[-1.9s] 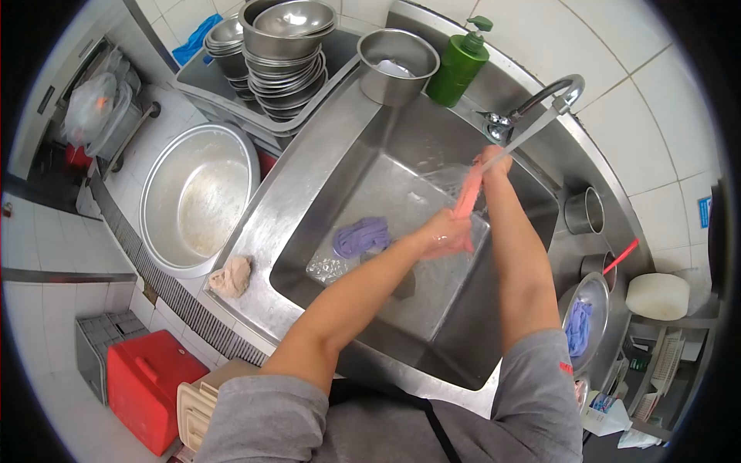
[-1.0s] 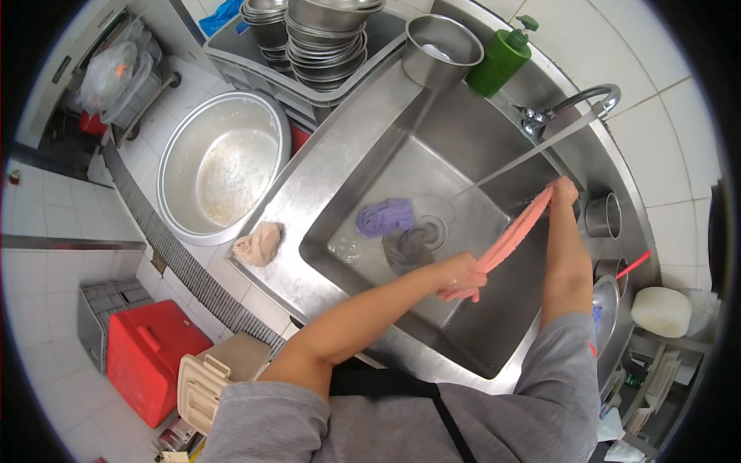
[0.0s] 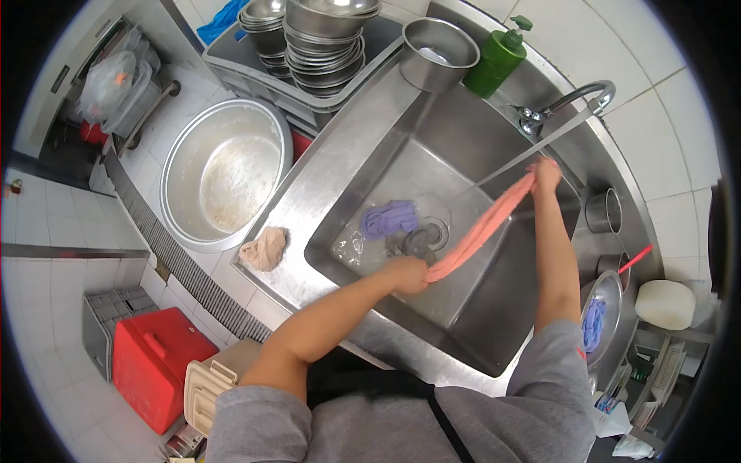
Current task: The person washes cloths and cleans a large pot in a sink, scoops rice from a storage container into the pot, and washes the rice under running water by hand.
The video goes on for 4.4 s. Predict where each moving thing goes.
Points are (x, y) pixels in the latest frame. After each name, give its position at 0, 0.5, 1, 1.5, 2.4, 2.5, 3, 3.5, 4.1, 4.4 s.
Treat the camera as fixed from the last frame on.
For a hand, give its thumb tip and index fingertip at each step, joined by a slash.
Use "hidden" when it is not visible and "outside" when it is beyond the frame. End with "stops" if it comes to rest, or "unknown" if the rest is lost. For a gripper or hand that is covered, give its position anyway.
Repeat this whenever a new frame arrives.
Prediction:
pink cloth: (483, 230) (508, 163) (520, 185) (515, 165) (515, 168) (512, 166) (509, 159) (466, 192) (509, 228) hidden
left hand: (424, 288)/(416, 278) (516, 185)/(513, 160) (544, 135)/(542, 138) (539, 125)/(538, 128) (507, 140)/(522, 152) (507, 139)/(517, 153) (512, 148)/(510, 138) (489, 235)/(488, 232) (466, 259)/(471, 254) (507, 171)/(507, 171)
right hand: (538, 154)/(535, 158) (514, 139)/(509, 156) (560, 158)/(549, 161) (518, 146)/(533, 123) (544, 170)/(531, 153) (537, 170)/(523, 152) (518, 155)/(514, 148) (459, 185)/(445, 175) (522, 213)/(522, 205) (613, 266)/(618, 261)

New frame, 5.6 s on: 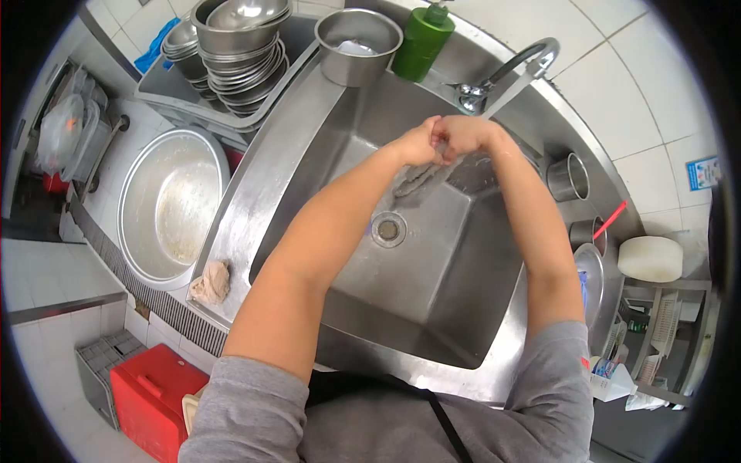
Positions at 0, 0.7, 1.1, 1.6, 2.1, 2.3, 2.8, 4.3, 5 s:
gray cloth: (421, 174) (457, 155) (460, 154) (489, 142) (444, 166) (447, 146) (465, 141) (431, 176) (428, 238)
left hand: (442, 160)/(440, 129) (481, 148)/(475, 126) (471, 81)/(473, 95) (455, 138)/(450, 126) (497, 121)/(484, 104) (490, 97)/(474, 85) (494, 107)/(472, 96) (431, 168)/(434, 166) (412, 277)/(423, 269)
right hand: (452, 162)/(435, 148) (488, 82)/(493, 89) (488, 85)/(491, 92) (545, 84)/(534, 89) (495, 110)/(485, 101) (427, 171)/(427, 166) (428, 155)/(447, 124) (427, 157)/(418, 151) (436, 214)/(437, 210)

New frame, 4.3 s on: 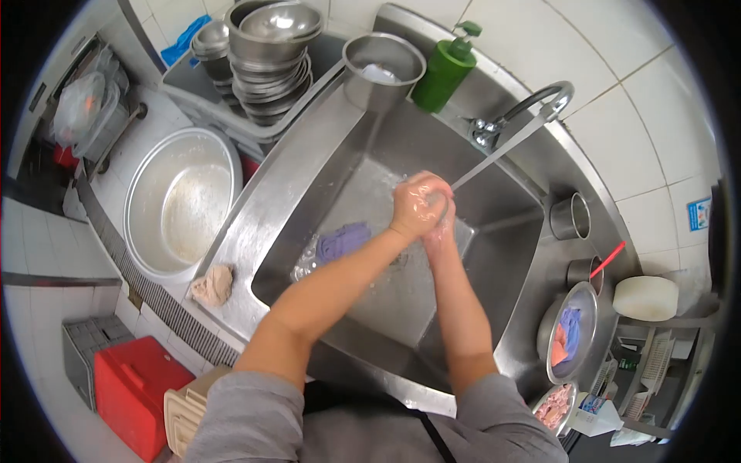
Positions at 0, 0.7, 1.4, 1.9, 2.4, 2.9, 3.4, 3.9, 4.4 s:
gray cloth: (439, 206) (429, 265) (579, 325) stops
purple cloth: (343, 242) (343, 242) (343, 254) (343, 258) (411, 207) (456, 201) (488, 175) (469, 195) (473, 152)
left hand: (440, 200)/(443, 198) (410, 302)/(421, 295) (463, 183)/(459, 192) (370, 209)/(371, 200) (408, 213)/(403, 201) (468, 134)/(460, 142) (521, 128)/(510, 133) (495, 118)/(495, 125) (460, 88)/(458, 97)
right hand: (437, 188)/(429, 182) (440, 244)/(441, 241) (414, 202)/(412, 198) (356, 269)/(361, 259) (411, 202)/(410, 200) (495, 140)/(486, 159) (524, 151)/(498, 150) (511, 148)/(511, 153) (505, 153)/(497, 151)

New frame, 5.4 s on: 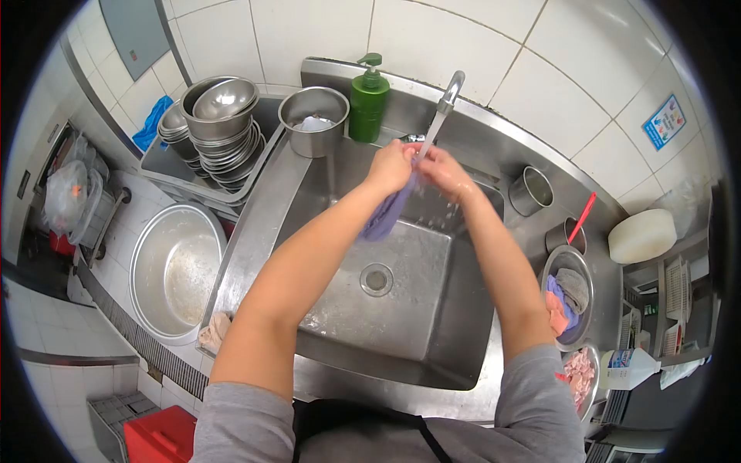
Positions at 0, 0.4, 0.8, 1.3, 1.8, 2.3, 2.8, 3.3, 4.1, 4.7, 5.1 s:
purple cloth: (389, 208) (372, 192) (371, 213) (375, 162) (394, 204) (408, 203) (411, 215) (392, 306) (369, 323) (562, 290) (562, 290)
left hand: (411, 148)/(403, 154) (356, 100)/(352, 110) (361, 197)/(360, 181) (377, 121)/(375, 125) (371, 184)/(391, 187) (382, 185)/(398, 194) (388, 186)/(391, 184) (410, 328)/(411, 326) (394, 362)/(400, 355) (407, 230)/(408, 226) (429, 170)/(416, 162)
right hand: (413, 163)/(406, 151) (395, 228)/(396, 225) (424, 182)/(421, 179) (371, 218)/(376, 196) (404, 193)/(392, 178) (422, 178)/(411, 174) (419, 195)/(417, 196) (368, 301)/(359, 298) (369, 302)/(369, 297) (420, 187)/(410, 191) (423, 166)/(399, 159)

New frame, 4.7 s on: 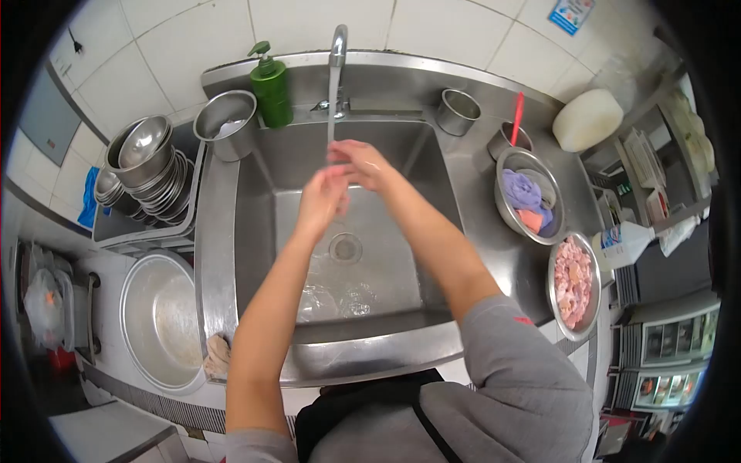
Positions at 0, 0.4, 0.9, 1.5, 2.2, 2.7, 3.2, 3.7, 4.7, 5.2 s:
round metal drain strainer: (345, 248) (345, 248) (345, 248) (345, 248) (344, 261) (374, 190) (455, 99) (357, 220) (345, 250) (345, 250)
left hand: (343, 184)/(343, 180) (343, 122)/(329, 121) (327, 246)/(326, 223) (253, 271)/(253, 263) (251, 266)/(252, 263) (253, 268)/(253, 264) (257, 271)/(254, 265) (256, 271)/(253, 264) (252, 269)/(252, 264) (335, 141)/(342, 142)
right hand: (341, 142)/(334, 150) (337, 123)/(313, 125) (311, 118)/(309, 112) (345, 238)/(346, 233) (353, 267)/(352, 260) (392, 198)/(394, 198) (465, 110)/(465, 107) (367, 209)/(367, 209) (314, 150)/(310, 140) (305, 148)/(300, 157)

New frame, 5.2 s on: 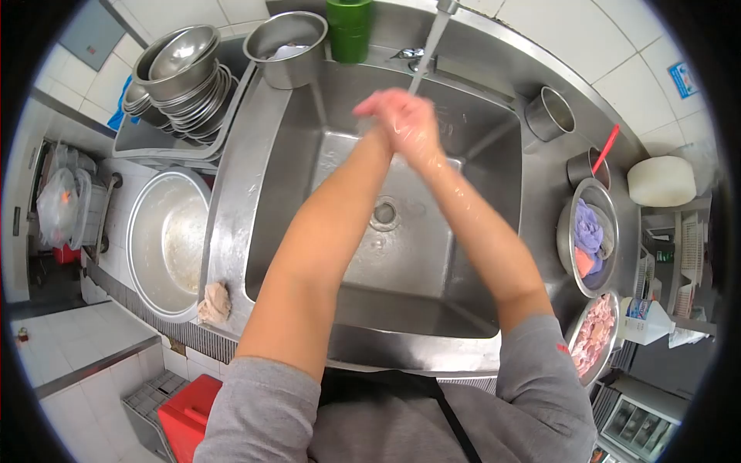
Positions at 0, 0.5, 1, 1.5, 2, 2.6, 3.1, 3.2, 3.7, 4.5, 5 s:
large aluminum pot: (168, 243) (168, 243) (168, 243) (174, 247) (150, 269) (45, 346) (354, 218) (374, 213) (380, 214) (363, 208) (363, 208)
left hand: (412, 99)/(420, 102) (442, 134)/(425, 130) (377, 108)/(388, 109) (158, 298)/(154, 306) (107, 301)/(110, 292) unknown
right hand: (378, 99)/(368, 109) (397, 57)/(384, 69) (393, 108)/(383, 110) (337, 223)/(340, 209) (342, 270)/(346, 257) (269, 186)/(270, 172) (455, 173)/(464, 157) (463, 171)/(474, 158) (450, 182)/(461, 174) (261, 46)/(259, 43) (259, 49)/(265, 44)

